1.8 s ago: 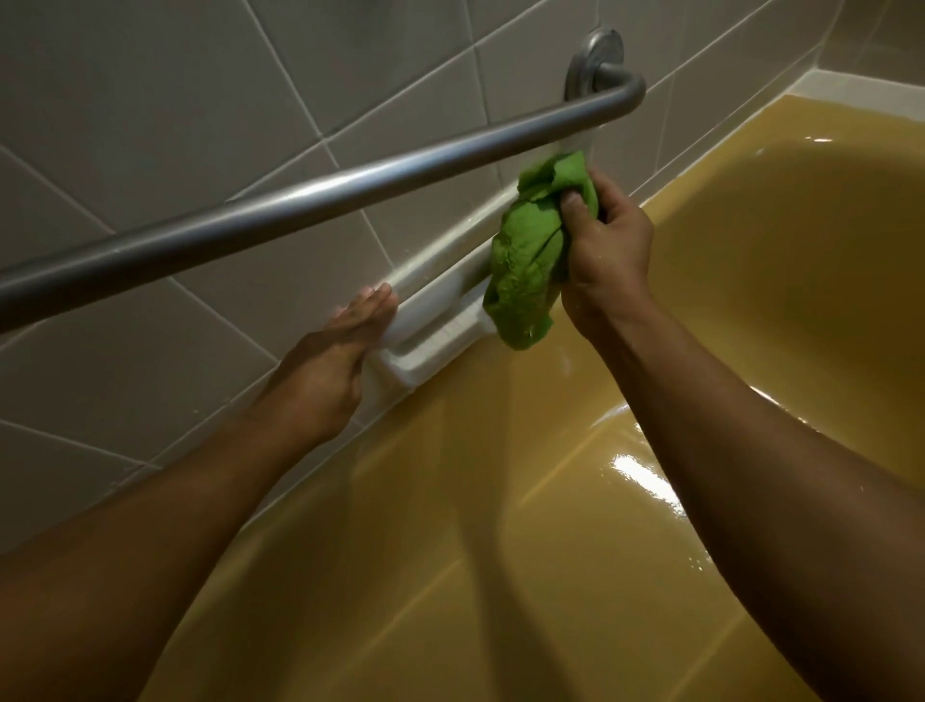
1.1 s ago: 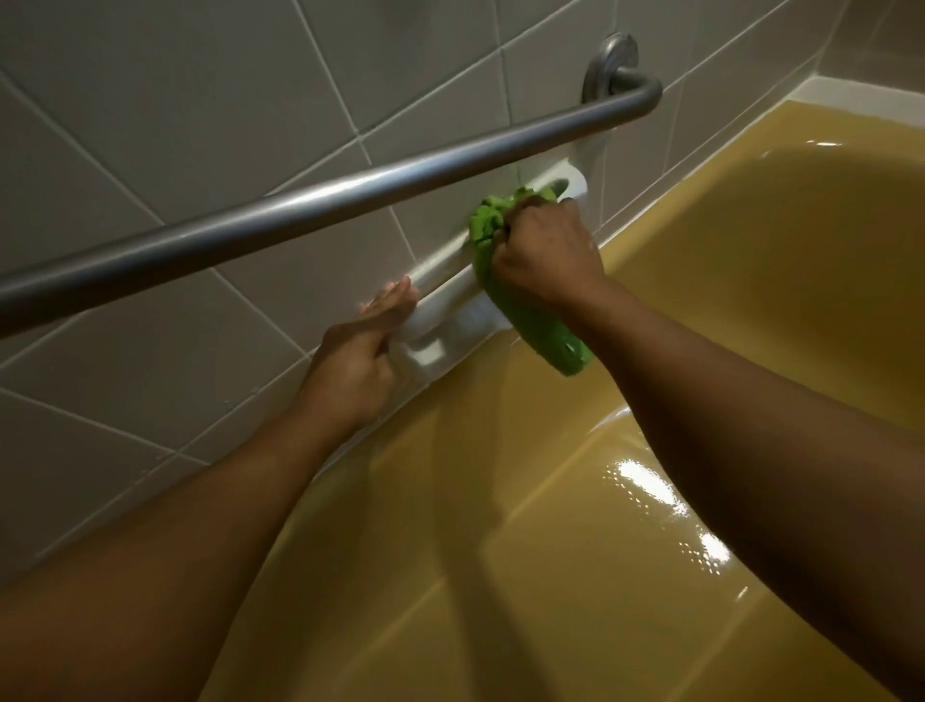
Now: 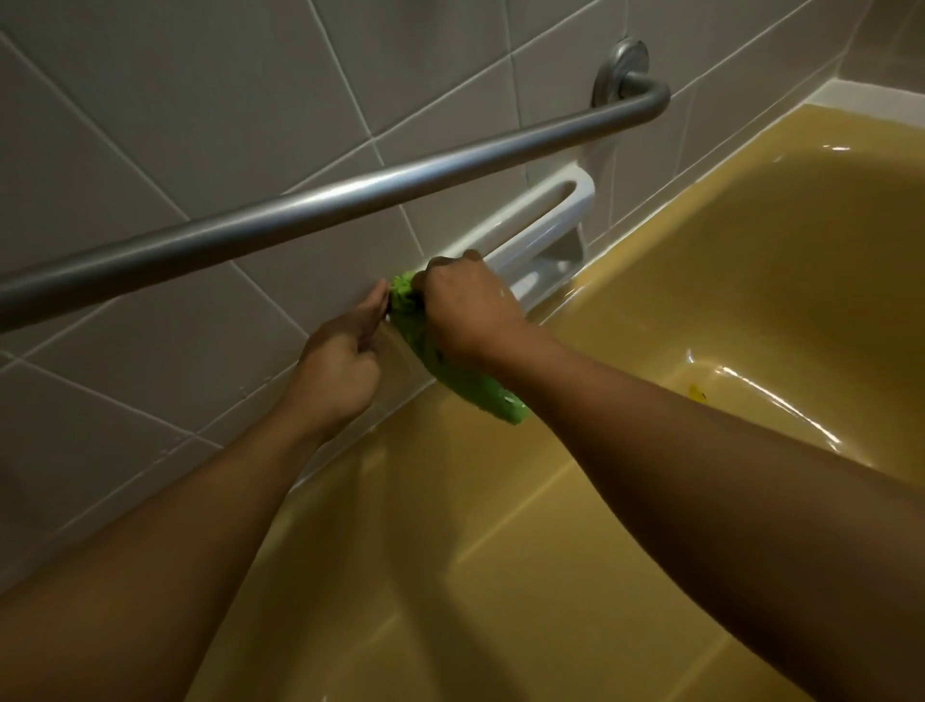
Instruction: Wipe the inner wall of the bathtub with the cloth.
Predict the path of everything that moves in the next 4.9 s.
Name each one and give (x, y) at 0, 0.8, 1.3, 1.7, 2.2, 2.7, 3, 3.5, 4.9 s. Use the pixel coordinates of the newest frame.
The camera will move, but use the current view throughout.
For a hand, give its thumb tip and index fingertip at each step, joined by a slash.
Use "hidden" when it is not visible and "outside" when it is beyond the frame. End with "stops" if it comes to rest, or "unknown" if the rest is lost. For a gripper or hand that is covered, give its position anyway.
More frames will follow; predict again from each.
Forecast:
green cleaning cloth: (441, 355) (549, 286) (508, 301) (495, 272) (394, 365) (551, 355) (529, 311) (519, 329) (559, 320)
left hand: (366, 345)/(382, 281) (353, 359)/(399, 286) (343, 369)/(379, 296) (334, 368)/(376, 298) (316, 348)/(351, 285) (383, 330)/(440, 279) (386, 330)/(433, 281) (395, 328)/(435, 281) (412, 328)/(436, 277)
right hand: (417, 299)/(422, 298) (521, 241)/(508, 237) (530, 235)/(500, 213) (512, 224)/(498, 233) (384, 369)/(375, 360) (569, 302)/(554, 276) (530, 302)/(529, 278) (506, 298)/(515, 269) (583, 283)/(571, 264)

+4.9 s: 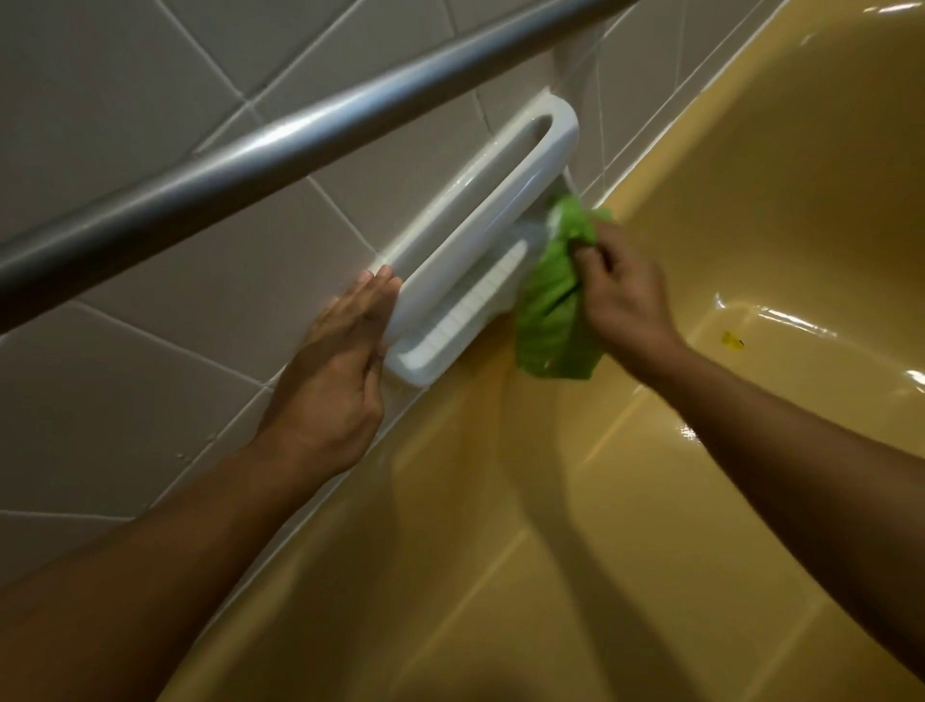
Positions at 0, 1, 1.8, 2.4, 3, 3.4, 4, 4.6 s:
green cleaning cloth: (558, 297) (589, 245) (565, 258) (482, 363) (467, 471) (477, 513) (434, 411) (508, 344)
left hand: (372, 344)/(390, 273) (383, 342)/(395, 272) (383, 340)/(391, 274) (385, 334)/(389, 272) (468, 489)/(438, 454) (453, 477)/(452, 488) (431, 400)/(411, 398) (500, 338)/(478, 329)
right hand: (580, 245)/(562, 223) (583, 179)/(598, 115) (578, 212)/(582, 178) (504, 324)/(497, 309) (455, 443)/(437, 400) (433, 318)/(427, 271) (445, 280)/(413, 261) (455, 269)/(411, 250)

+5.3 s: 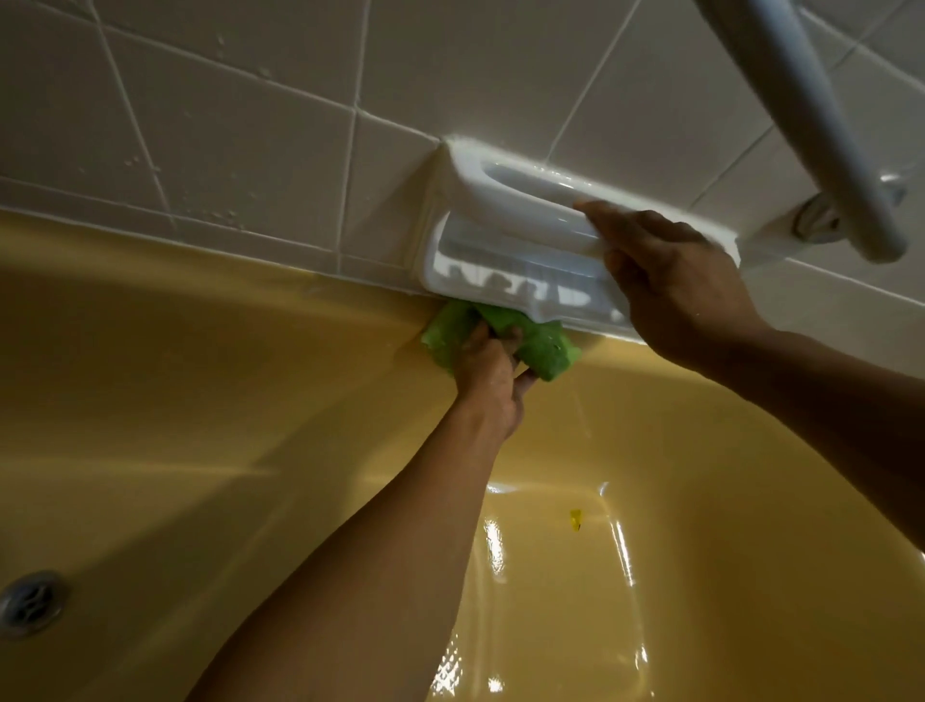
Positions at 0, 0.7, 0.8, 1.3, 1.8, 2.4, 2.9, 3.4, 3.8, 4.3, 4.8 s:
green cleaning cloth: (506, 333) (404, 306) (372, 302) (333, 297) (310, 299) (312, 301) (194, 346) (67, 443) outside (37, 463) (53, 625)
left hand: (524, 335)/(511, 303) (411, 321)/(400, 285) (368, 313)/(358, 278) (333, 325)/(320, 292) (302, 298)/(268, 281) (296, 278)/(282, 244) (155, 363)/(110, 324) (21, 392)/(13, 385) outside outside (38, 462)/(71, 450)
right hand: (618, 247)/(590, 198) (618, 254)/(593, 201) (618, 254)/(595, 199) (616, 253)/(595, 203) (614, 254)/(592, 201) (384, 371)/(397, 328) (233, 342)/(248, 320) (150, 396)/(193, 382) (123, 595)/(160, 549) (336, 480)/(335, 502) (121, 517)/(96, 514)

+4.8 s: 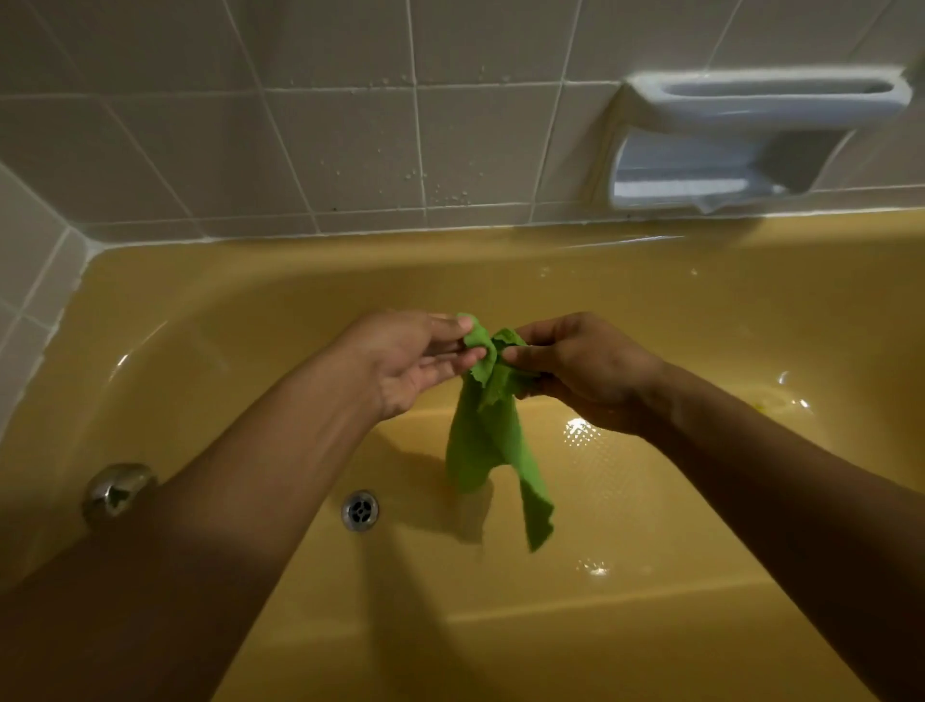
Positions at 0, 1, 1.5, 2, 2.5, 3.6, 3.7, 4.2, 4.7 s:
green cleaning cloth: (494, 420) (510, 350) (513, 328) (489, 355) (515, 376) (548, 419) (544, 420) (546, 436) (517, 393)
left hand: (468, 332)/(472, 329) (484, 307)/(477, 302) (507, 279)/(503, 272) (463, 289)/(467, 274) (457, 309)/(425, 275) (510, 426)/(513, 414) (501, 421)/(505, 409) (475, 411)/(489, 410) (486, 317)/(485, 314)
right hand: (511, 359)/(492, 364) (617, 280)/(610, 285) (613, 278)/(628, 258) (512, 387)/(507, 379) (549, 377)/(536, 371) (578, 387)/(563, 386) (585, 391)/(575, 390) (584, 435)/(560, 397) (527, 386)/(520, 369)

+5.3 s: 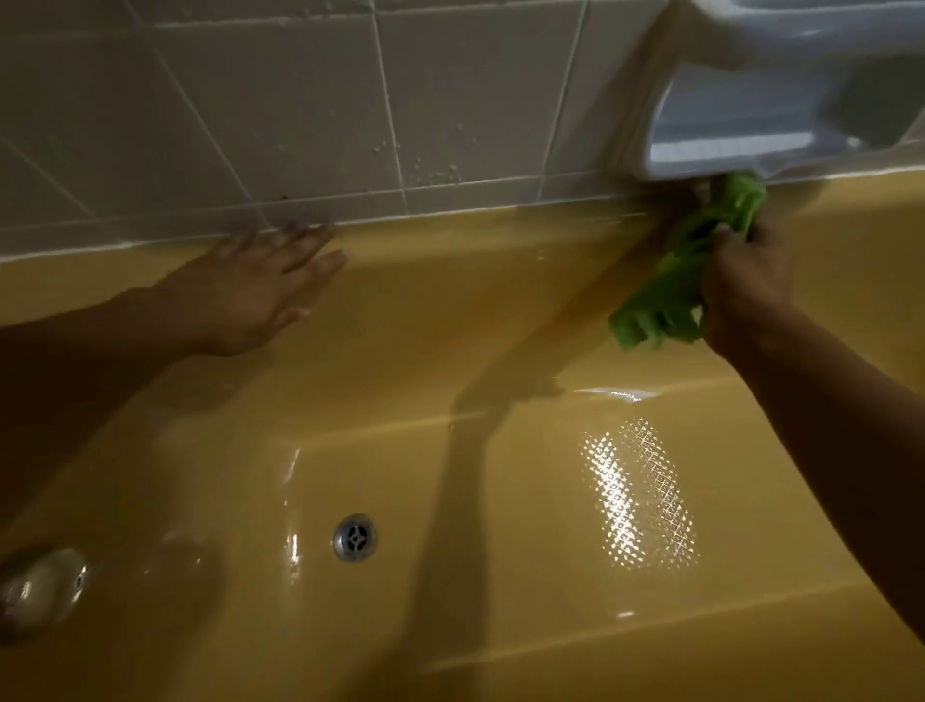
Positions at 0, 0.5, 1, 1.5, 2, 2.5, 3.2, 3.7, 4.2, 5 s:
green cleaning cloth: (685, 268) (578, 257) (622, 260) (483, 248) (368, 242) (275, 243) (121, 251) outside outside outside
right hand: (721, 230)/(703, 213) (548, 260)/(578, 225) (644, 263)/(652, 213) (470, 264)/(488, 206) (315, 302)/(304, 247) (238, 302)/(197, 262) (93, 325)/(77, 285) outside outside outside

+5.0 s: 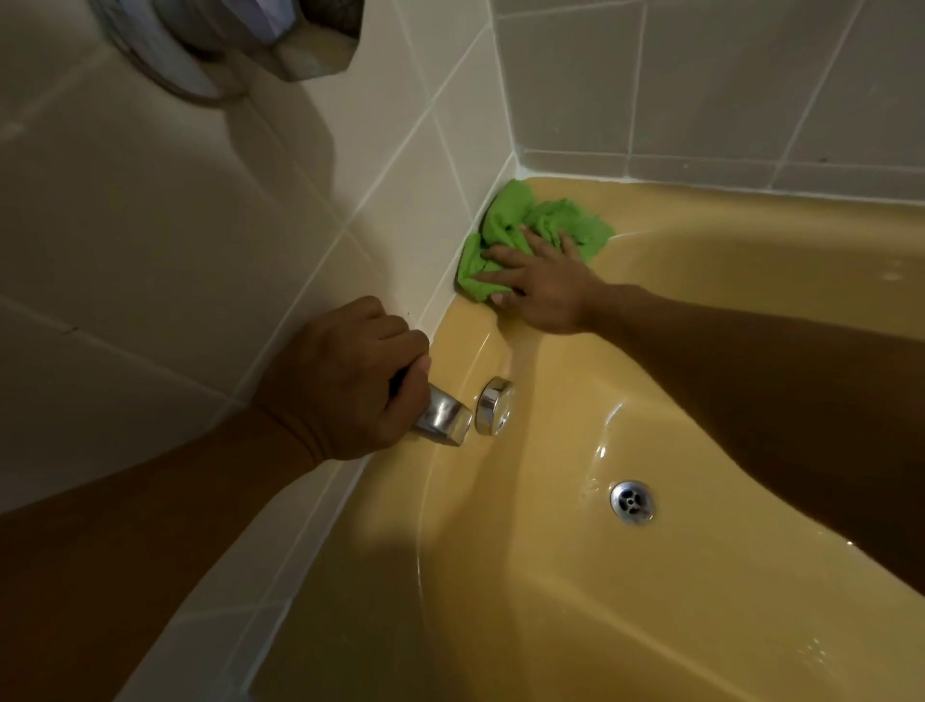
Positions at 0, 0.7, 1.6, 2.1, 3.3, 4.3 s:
green cleaning cloth: (520, 234) (529, 396) (370, 498) (363, 496) (316, 688) outside
left hand: (422, 349)/(399, 370) (393, 424)/(388, 362) outside/(287, 632) outside/(238, 701) outside outside/(430, 682)
right hand: (492, 294)/(472, 272) (543, 376)/(516, 362) (362, 577)/(337, 537) (357, 558)/(333, 518) outside outside

